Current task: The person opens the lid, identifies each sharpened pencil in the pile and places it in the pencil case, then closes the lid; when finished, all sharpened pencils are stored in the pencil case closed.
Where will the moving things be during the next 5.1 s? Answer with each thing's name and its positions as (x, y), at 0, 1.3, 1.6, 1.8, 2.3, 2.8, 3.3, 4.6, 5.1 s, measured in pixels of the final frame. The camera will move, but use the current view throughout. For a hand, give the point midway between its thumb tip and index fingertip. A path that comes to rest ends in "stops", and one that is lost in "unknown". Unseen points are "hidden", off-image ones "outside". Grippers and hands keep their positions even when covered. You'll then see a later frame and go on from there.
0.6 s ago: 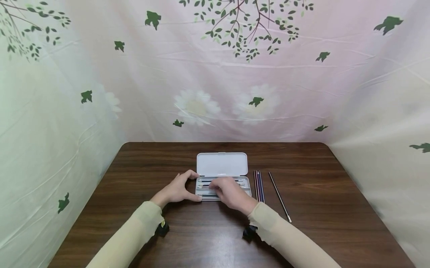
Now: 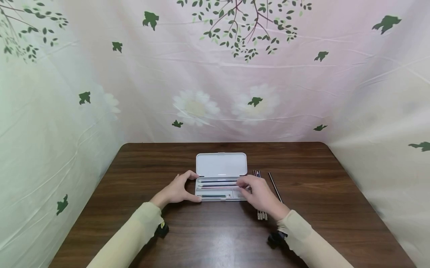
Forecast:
sharpened purple pencil: hidden (264, 196) (264, 196) (265, 196) (266, 195) (266, 194) (265, 187) (238, 182) (227, 183)
right hand: (242, 189) (266, 193) (268, 193) (268, 193) (270, 193) (270, 192) (269, 189) (245, 184) (235, 185)

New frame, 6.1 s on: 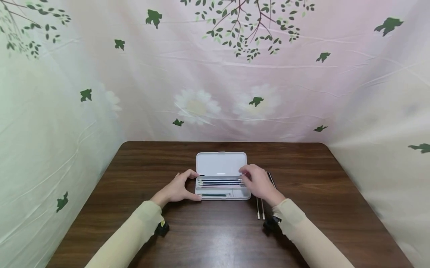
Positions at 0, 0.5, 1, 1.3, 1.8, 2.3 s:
white hinged pencil case: (222, 176) (222, 176) (222, 176) (222, 177) (223, 185) (223, 187)
left hand: (203, 188) (202, 188) (199, 180) (201, 181) (203, 187) (204, 189)
right hand: (244, 175) (250, 167) (252, 165) (251, 165) (251, 179) (250, 190)

